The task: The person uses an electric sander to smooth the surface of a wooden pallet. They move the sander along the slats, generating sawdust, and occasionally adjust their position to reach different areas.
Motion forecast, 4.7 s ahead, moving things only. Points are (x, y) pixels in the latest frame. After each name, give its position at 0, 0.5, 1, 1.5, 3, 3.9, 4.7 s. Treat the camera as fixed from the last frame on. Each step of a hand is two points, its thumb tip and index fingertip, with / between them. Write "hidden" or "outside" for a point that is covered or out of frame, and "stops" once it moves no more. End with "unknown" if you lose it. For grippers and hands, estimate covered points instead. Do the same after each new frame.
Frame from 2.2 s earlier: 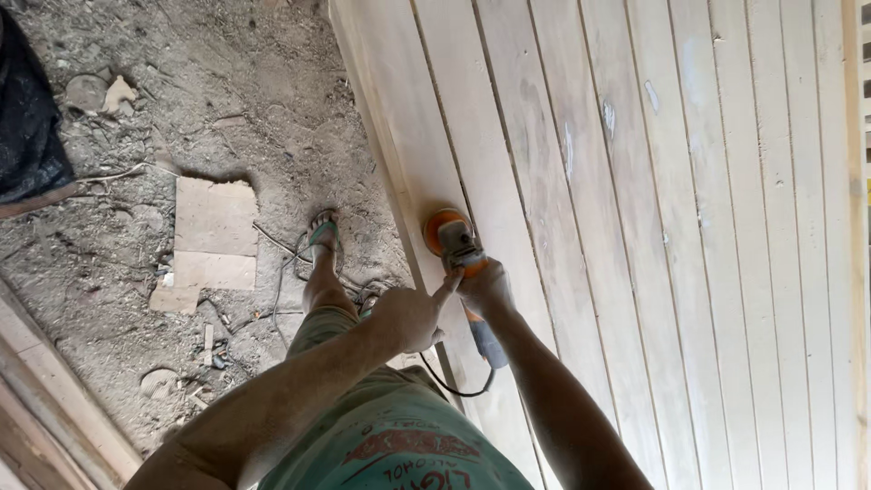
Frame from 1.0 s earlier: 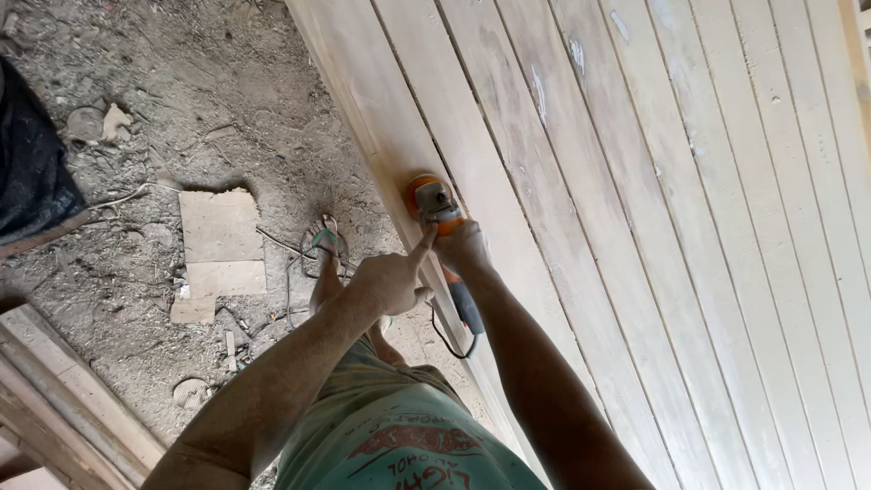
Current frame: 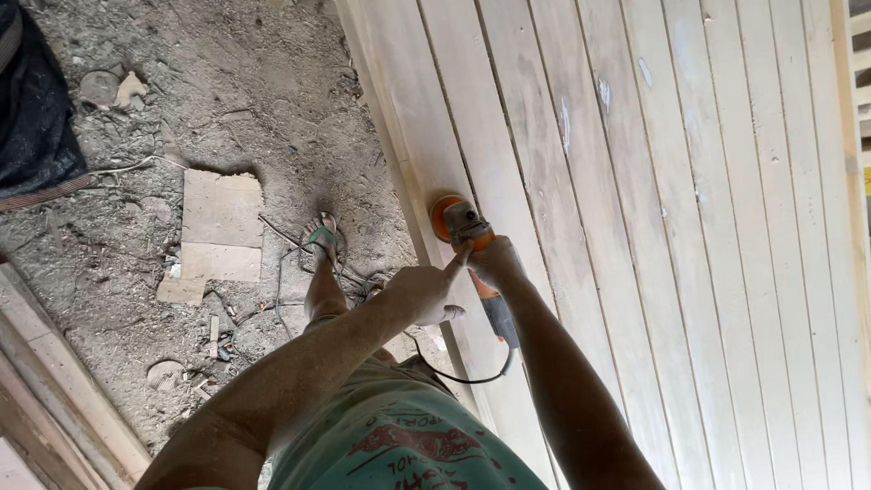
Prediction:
orange electric sander: (476, 252) (521, 371) (584, 378) (462, 99) outside outside outside
left hand: (460, 316)/(462, 243) (487, 438)/(513, 380) (512, 424)/(527, 349) (407, 163)/(442, 111) outside outside outside
right hand: (459, 255)/(474, 262) (500, 385)/(513, 380) (564, 374)/(569, 366) (441, 167)/(461, 150) outside outside outside

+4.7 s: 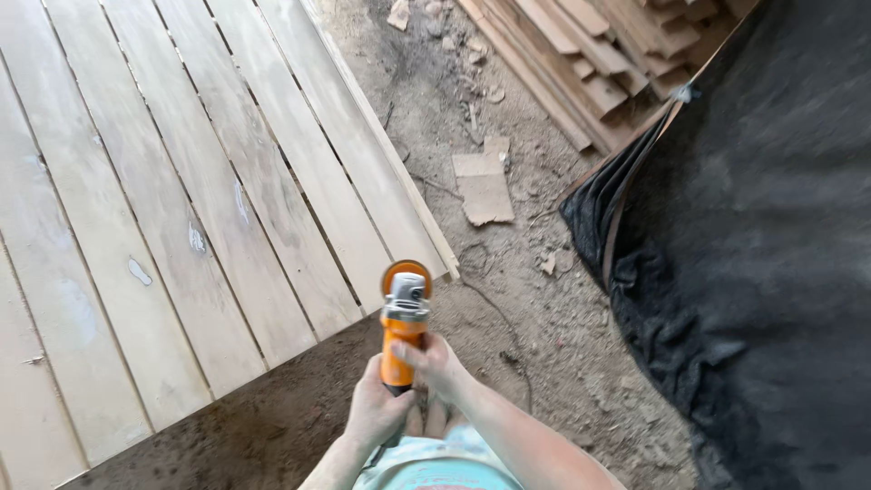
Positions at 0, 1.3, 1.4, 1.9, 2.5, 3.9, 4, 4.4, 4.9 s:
orange electric sander: (403, 331) (384, 220) (394, 239) (344, 143) (330, 120) (376, 200) (364, 179) (385, 221) (409, 272)
left hand: (416, 389)/(400, 356) (352, 254)/(359, 212) (356, 272)/(372, 232) (321, 181)/(318, 141) (313, 158)/(305, 115) (349, 236)/(353, 194) (343, 214)/(338, 173) (354, 259)/(359, 217) (370, 307)/(385, 260)
right hand: (395, 344)/(393, 333) (370, 214)/(371, 217) (382, 233)/(378, 236) (325, 137)/(323, 145) (317, 119)/(317, 122) (362, 199)/(359, 202) (349, 177)/(349, 180) (369, 218)/(370, 220) (396, 272)/(391, 273)

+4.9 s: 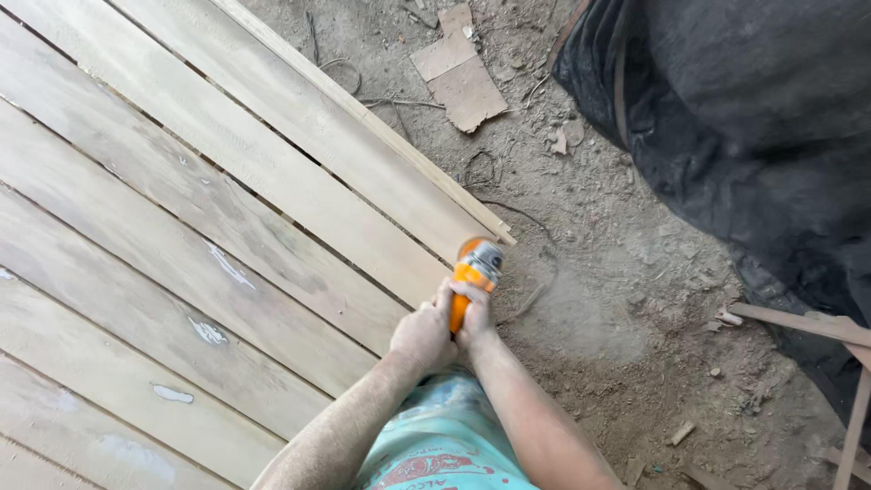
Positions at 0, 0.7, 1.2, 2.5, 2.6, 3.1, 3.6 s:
orange electric sander: (471, 282) (449, 250) (421, 235) (362, 200) (339, 181) (454, 269) (358, 181)
left hand: (450, 342)/(440, 280) (438, 313)/(415, 254) (415, 294)/(388, 237) (358, 261)/(324, 208) (339, 243)/(304, 190) (440, 329)/(423, 280) (355, 249)/(327, 202)
right hand: (456, 285)/(449, 286) (434, 258)/(429, 252) (404, 239)/(403, 232) (342, 204)/(345, 201) (323, 186)/(326, 184) (437, 274)/(435, 274) (342, 189)/(343, 188)

